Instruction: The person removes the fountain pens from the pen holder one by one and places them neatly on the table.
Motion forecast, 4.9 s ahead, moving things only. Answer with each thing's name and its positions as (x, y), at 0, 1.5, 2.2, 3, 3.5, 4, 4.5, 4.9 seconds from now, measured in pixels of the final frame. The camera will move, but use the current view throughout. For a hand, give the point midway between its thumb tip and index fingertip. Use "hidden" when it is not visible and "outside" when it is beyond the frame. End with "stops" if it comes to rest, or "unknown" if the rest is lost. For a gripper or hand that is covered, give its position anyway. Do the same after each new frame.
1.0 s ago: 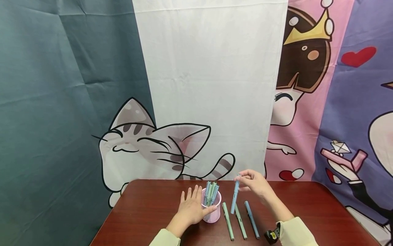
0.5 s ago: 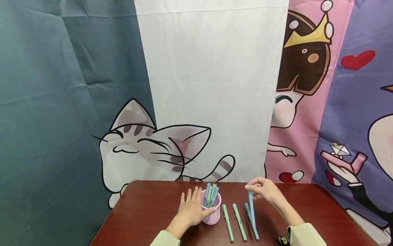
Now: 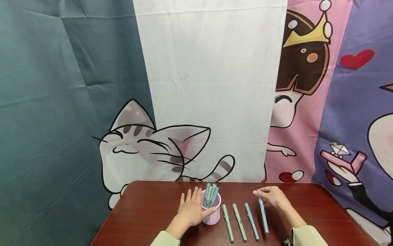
right hand: (256, 194) (257, 207) (258, 208) (259, 207) (249, 196) (235, 190) (224, 188) (220, 188)

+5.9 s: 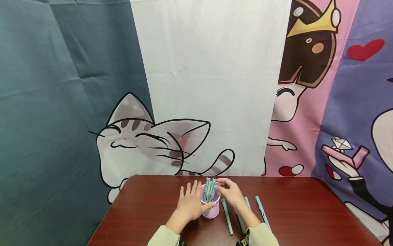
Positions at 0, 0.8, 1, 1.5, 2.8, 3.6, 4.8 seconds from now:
blue fountain pen: (213, 193) (214, 193) (216, 189) (224, 183) (254, 191) (271, 200) (277, 210)
right hand: (215, 185) (217, 183) (220, 179) (227, 169) (254, 173) (269, 180) (273, 194)

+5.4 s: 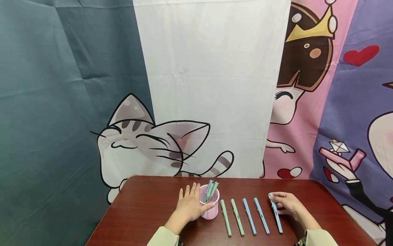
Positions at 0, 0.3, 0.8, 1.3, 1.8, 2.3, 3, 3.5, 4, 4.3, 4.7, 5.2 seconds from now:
right hand: (271, 199) (268, 200) (266, 201) (267, 201) (269, 197) (262, 190) (246, 187) (235, 188) (227, 187) (223, 187) (219, 186) (216, 185)

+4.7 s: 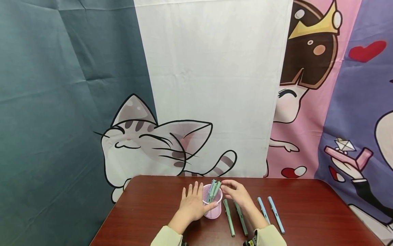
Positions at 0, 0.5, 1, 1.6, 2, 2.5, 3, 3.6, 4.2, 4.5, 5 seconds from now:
green fountain pen: (216, 191) (216, 191) (216, 192) (218, 191) (220, 188) (225, 182) (238, 185) (254, 190) (265, 196) (270, 198) (280, 202)
right hand: (221, 186) (219, 185) (218, 186) (219, 182) (222, 174) (228, 166) (239, 167) (253, 171) (263, 176) (267, 178) (277, 181)

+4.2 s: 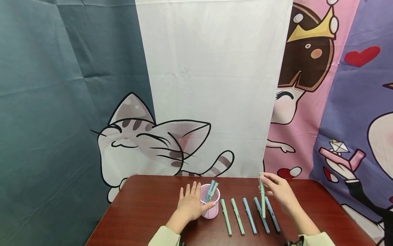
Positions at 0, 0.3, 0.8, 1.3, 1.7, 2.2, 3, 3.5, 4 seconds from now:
green fountain pen: (263, 196) (268, 198) (277, 201) (283, 205) (285, 207) (286, 209) (286, 212) stops
right hand: (261, 176) (265, 178) (274, 181) (278, 184) (280, 188) (281, 191) (280, 194) (279, 197) (279, 197)

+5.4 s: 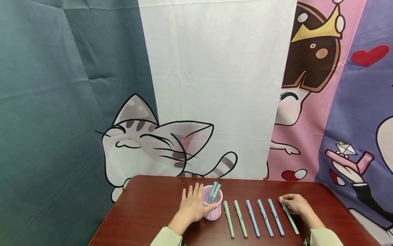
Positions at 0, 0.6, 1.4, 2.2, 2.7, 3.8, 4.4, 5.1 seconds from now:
right hand: (281, 202) (282, 203) (284, 201) (265, 193) (251, 191) (228, 187) (221, 186) (218, 187)

